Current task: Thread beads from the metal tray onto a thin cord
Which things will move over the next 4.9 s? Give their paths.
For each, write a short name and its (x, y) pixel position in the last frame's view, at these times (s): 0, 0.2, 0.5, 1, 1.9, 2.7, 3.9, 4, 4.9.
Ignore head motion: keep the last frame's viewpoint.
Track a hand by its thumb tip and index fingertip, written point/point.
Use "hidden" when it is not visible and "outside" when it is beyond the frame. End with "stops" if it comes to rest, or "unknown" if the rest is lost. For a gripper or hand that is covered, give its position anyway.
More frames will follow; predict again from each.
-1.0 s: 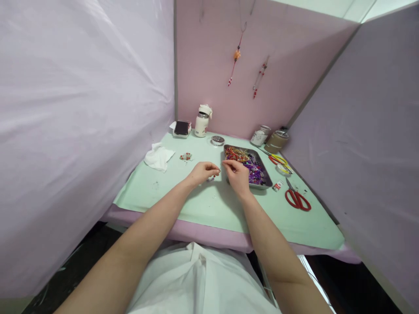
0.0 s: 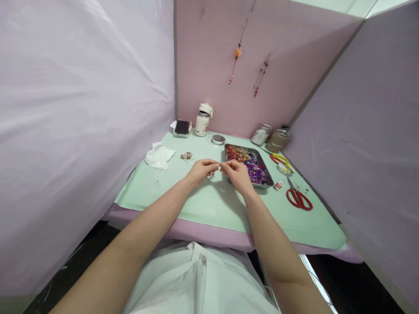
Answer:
right hand: (221, 164)/(221, 168) (221, 163)/(222, 169) (224, 163)/(224, 168) (219, 168)/(218, 165) (223, 164)/(222, 167) (229, 162)/(226, 161) (223, 166)/(222, 167) (223, 168)/(223, 167) (225, 169)/(223, 171)

